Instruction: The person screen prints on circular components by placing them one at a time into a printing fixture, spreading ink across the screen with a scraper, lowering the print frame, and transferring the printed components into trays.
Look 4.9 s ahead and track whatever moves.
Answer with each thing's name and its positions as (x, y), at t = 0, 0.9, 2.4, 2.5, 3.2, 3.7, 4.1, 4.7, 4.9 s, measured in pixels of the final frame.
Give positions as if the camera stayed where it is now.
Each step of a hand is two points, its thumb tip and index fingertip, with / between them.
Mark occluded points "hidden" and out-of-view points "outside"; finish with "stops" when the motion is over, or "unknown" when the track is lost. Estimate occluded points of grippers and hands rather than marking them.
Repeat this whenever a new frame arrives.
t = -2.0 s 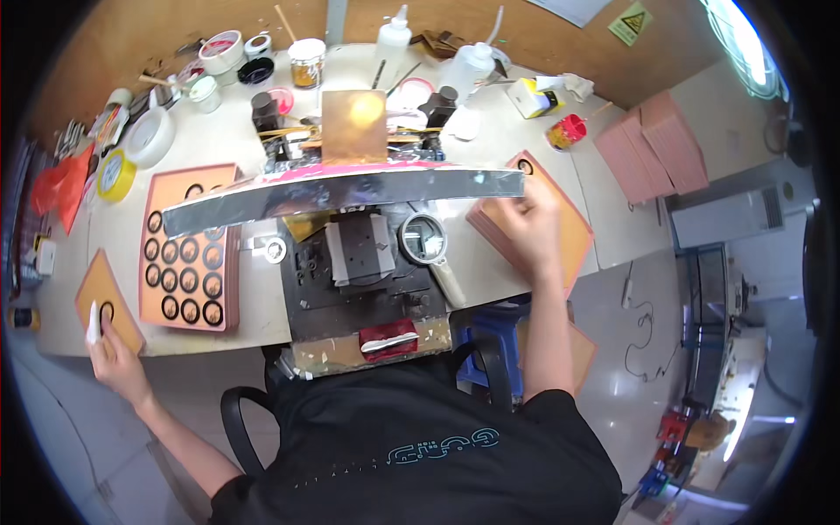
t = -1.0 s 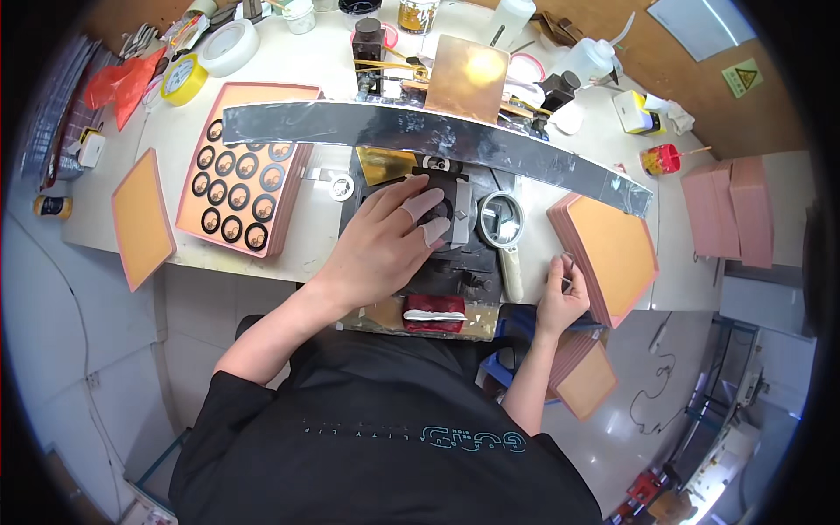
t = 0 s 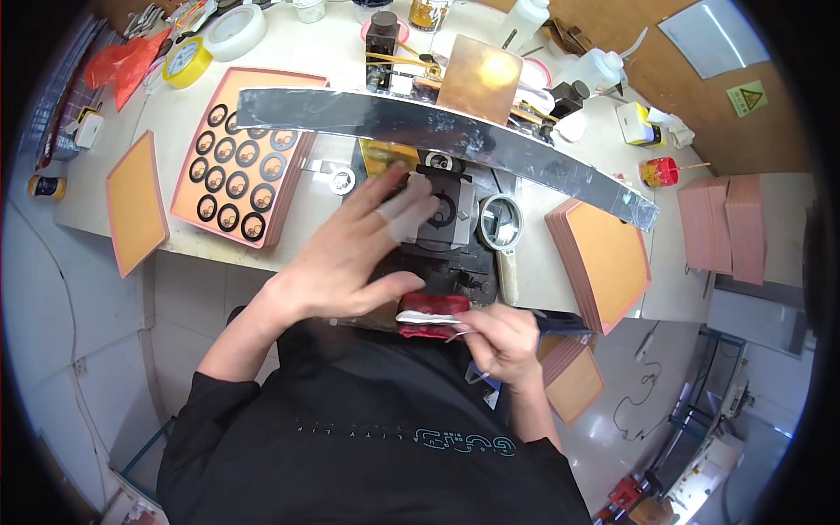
screen printing frame with pink ink: (449, 131) (426, 215) (460, 134) stops
thin metal tweezers: (459, 335) hidden (496, 212) (493, 210) (623, 229) (587, 255) (557, 275) stops
black ring component: (441, 210) (441, 210) (441, 210) (441, 210) (616, 216) (633, 237) hidden hidden hidden
black ring component: (199, 169) (199, 169) (202, 164) (202, 164) (139, 182) (321, 169) (443, 207) stops
left hand: (424, 285)/(430, 224) (277, 279)/(314, 218) (196, 182)/(199, 161) (196, 181)/(198, 161) (139, 188)/(135, 171) (319, 177)/(323, 154) (435, 236)/(448, 216) (433, 257)/(439, 225) (439, 264)/(439, 226)
right hand: (467, 322)/(461, 315) (574, 216)/(587, 192) (489, 231)/(498, 193) (484, 231)/(492, 192) (611, 234)/(621, 224) (632, 250)/(647, 246) (545, 266)/(557, 257) (546, 266)/(552, 262) (546, 266)/(552, 263)

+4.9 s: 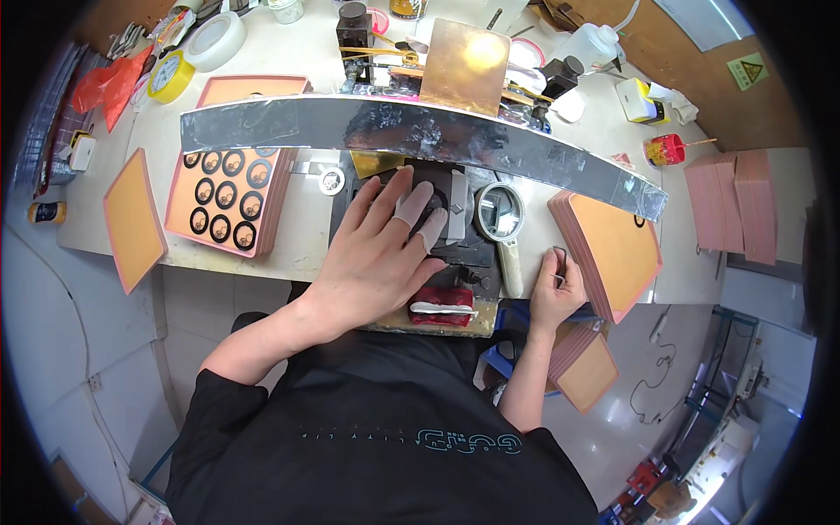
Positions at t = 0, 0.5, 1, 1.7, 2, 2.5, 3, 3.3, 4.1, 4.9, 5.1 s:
red lint brush with white handle: (442, 307) (442, 307) (442, 307) (455, 256) (414, 232) (423, 313) (423, 313) (423, 313) (423, 313) (451, 234) (420, 188)
thin metal tweezers: (560, 264) (560, 265) (561, 266) (541, 299) (531, 316) (509, 348) (574, 304) (572, 301) (575, 293) (532, 329) (520, 339)
left hand: (434, 260)/(432, 221) (434, 266)/(430, 223) (438, 273)/(435, 222) (384, 288)/(368, 208) (364, 320)/(352, 232) (433, 282)/(431, 220) (417, 271)/(418, 208) (411, 267)/(410, 207) (409, 254)/(412, 201) (308, 270)/(280, 201) (354, 272)/(334, 196)
right hand: (551, 255)/(557, 251) (552, 256)/(556, 252) (552, 256)/(556, 253) (494, 271)/(487, 261) (454, 246)/(445, 237) (494, 308)/(494, 295) (560, 279)/(559, 272) (562, 272)/(560, 268) (563, 269)/(563, 265) (500, 250)/(492, 242) (469, 208)/(456, 200)

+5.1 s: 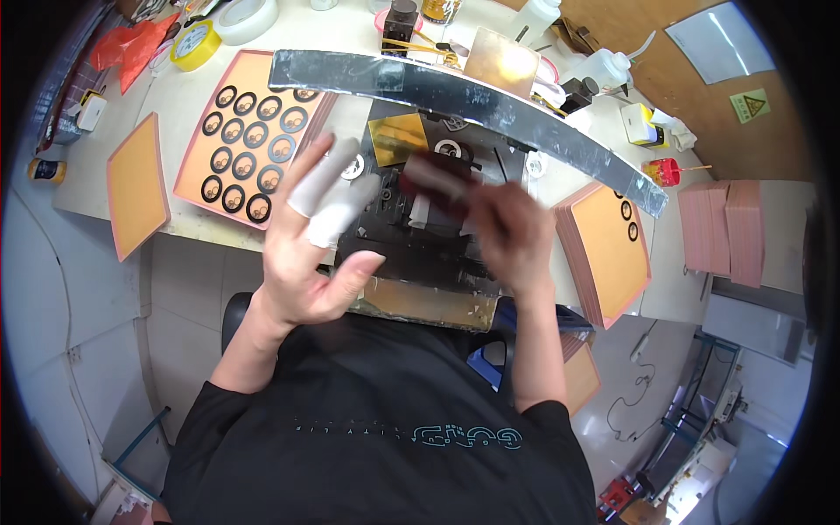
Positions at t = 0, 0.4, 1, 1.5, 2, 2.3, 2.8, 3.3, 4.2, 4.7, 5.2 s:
screen printing frame with pink ink: (472, 102) (472, 102) (456, 165) (426, 195) (429, 199) (479, 124) stops
copper-colored scraper: (500, 64) (500, 64) (500, 64) (465, 168) (493, 134) (500, 74) stops
red lint brush with white handle: (438, 181) (427, 298) stops
thin metal tweezers: (517, 333) (491, 351) (506, 292) (518, 229) (502, 216) (493, 209) (480, 199) hidden hidden (550, 277) (458, 343)
black ring component: (448, 195) (448, 198) hidden hidden hidden (637, 248) stops
black ring component: hidden hidden (283, 81) (283, 81) (283, 81) (279, 80) (274, 78) (205, 96) (361, 153) (449, 197) (449, 198)
left hand: (379, 249)/(371, 173) (432, 265)/(443, 212) (212, 227)/(253, 54) (321, 273)/(355, 243) (299, 302)/(334, 241) (269, 84)/(274, 59) (276, 82)/(278, 72) (208, 104)/(206, 75) (429, 200)/(450, 178) (432, 232)/(450, 206) (420, 261)/(436, 193)
right hand: (481, 205)/(471, 195) (474, 314)/(475, 297) (609, 200)/(623, 184) (518, 189)/(501, 173) (543, 147)/(532, 126) (597, 138)/(616, 122) (472, 223)/(475, 181) (505, 222)/(511, 203) (564, 257)/(587, 239) (540, 263)/(546, 259) (458, 310)/(453, 298)

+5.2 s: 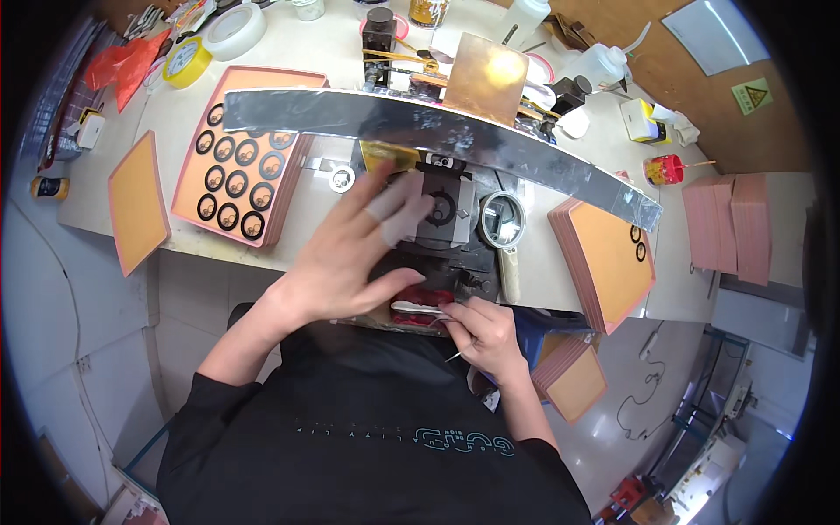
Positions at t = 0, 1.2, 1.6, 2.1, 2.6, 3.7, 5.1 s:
screen printing frame with pink ink: (449, 130) (419, 210) (420, 206) (460, 133) stops
copper-colored scraper: (484, 79) (469, 152) (450, 222) (485, 79) stops
red lint brush with white handle: (421, 308) (440, 306) stops
thin metal tweezers: (455, 353) (539, 221) (502, 303) (593, 89) (495, 213) (646, 282) (552, 290)
black ring component: (440, 209) (440, 209) (440, 209) (440, 209) (440, 209) (641, 266) hidden
black ring component: (289, 106) (289, 106) (289, 106) (289, 106) hidden (229, 151) (444, 207)
left hand: (413, 273)/(426, 205) (317, 282)/(343, 254) (315, 279)/(340, 253) (251, 72)/(265, 42) (298, 118)/(300, 99) (225, 154)/(224, 132) (431, 264)/(442, 220)
right hand: (456, 320)/(450, 308) (523, 171)/(514, 148) (508, 251)/(484, 233) (570, 87)/(573, 69) (482, 234)/(494, 191) (638, 281)/(648, 276) (542, 272)/(543, 271)

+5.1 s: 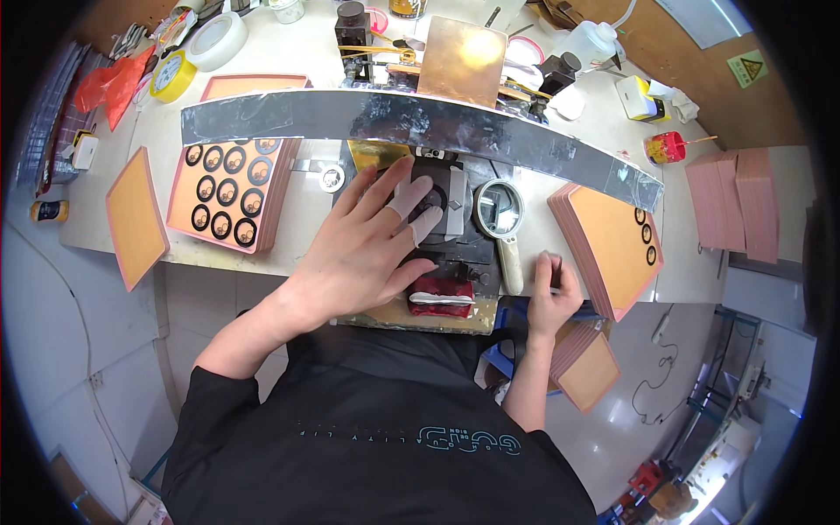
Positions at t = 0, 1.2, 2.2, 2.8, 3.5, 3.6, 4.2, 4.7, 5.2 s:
screen printing frame with pink ink: (430, 123) (351, 183) (392, 205) (421, 121) stops
copper-colored scraper: (462, 62) (462, 62) (423, 210) (453, 60) stops
thin metal tweezers: (555, 277) (554, 313) (528, 267) (506, 199) hidden hidden hidden (558, 254) (558, 254)
black ring component: (433, 199) hidden hidden (599, 181) stops
black ring component: (194, 131) (194, 131) (194, 131) (200, 124) (140, 172) (143, 175) (274, 179) (426, 201) (429, 200)
left hand: (423, 260)/(430, 213) (187, 286)/(189, 139) (309, 306)/(331, 270) (203, 133)/(205, 118) (142, 167)/(139, 147) (142, 176)/(138, 155) (389, 192)/(402, 172) (424, 236)/(431, 213) (429, 251)/(436, 212)
right hand: (544, 259)/(544, 258) (536, 273)/(538, 256) (511, 210)/(482, 192) (494, 216)/(507, 180) (550, 201)/(559, 179) (574, 198)/(584, 180) (607, 194)/(620, 187) (547, 242)/(558, 237) (547, 242)/(554, 238)

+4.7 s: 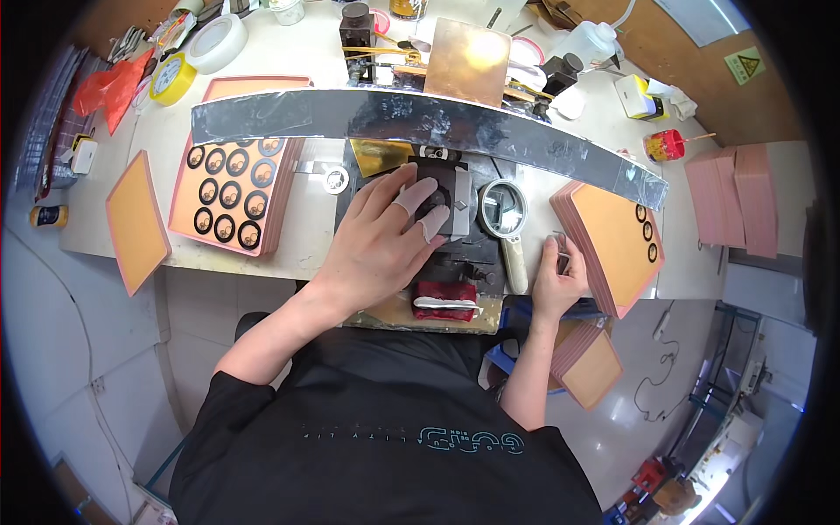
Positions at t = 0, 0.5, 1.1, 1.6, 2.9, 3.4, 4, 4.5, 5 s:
screen printing frame with pink ink: (436, 122) (436, 122) (436, 122) (436, 122) (408, 207) (405, 203) (444, 116) stops
copper-colored scraper: (467, 63) (467, 63) (467, 63) (467, 63) (442, 166) (472, 112) (472, 63) stops
red lint brush with white handle: (445, 301) (445, 301) (445, 301) (494, 247) (455, 307) stops
thin metal tweezers: (562, 255) (561, 254) (542, 329) hidden (513, 233) (506, 219) (500, 206) (469, 201) (631, 214)
black ring component: (434, 202) (437, 201) (435, 203) (435, 202) hidden hidden (441, 198) (442, 197) (619, 200)
black ring component: (222, 133) (222, 133) (222, 133) (222, 133) (222, 133) (222, 133) (226, 127) (200, 128) (247, 200)
left hand: (432, 237)/(440, 214) (438, 251)/(444, 213) (445, 276)/(444, 218) (427, 260)/(415, 192) (288, 289)/(336, 257) (229, 309)/(246, 213) (224, 139)/(227, 124) (192, 140)/(192, 115) (238, 194)/(240, 173)
right hand: (551, 243)/(562, 238) (551, 243)/(558, 239) (513, 295)/(513, 287) (521, 266)/(519, 255) (505, 192)/(480, 173) (531, 120)/(515, 98) (486, 222)/(497, 183) (476, 215)/(472, 184) (623, 215)/(632, 209)

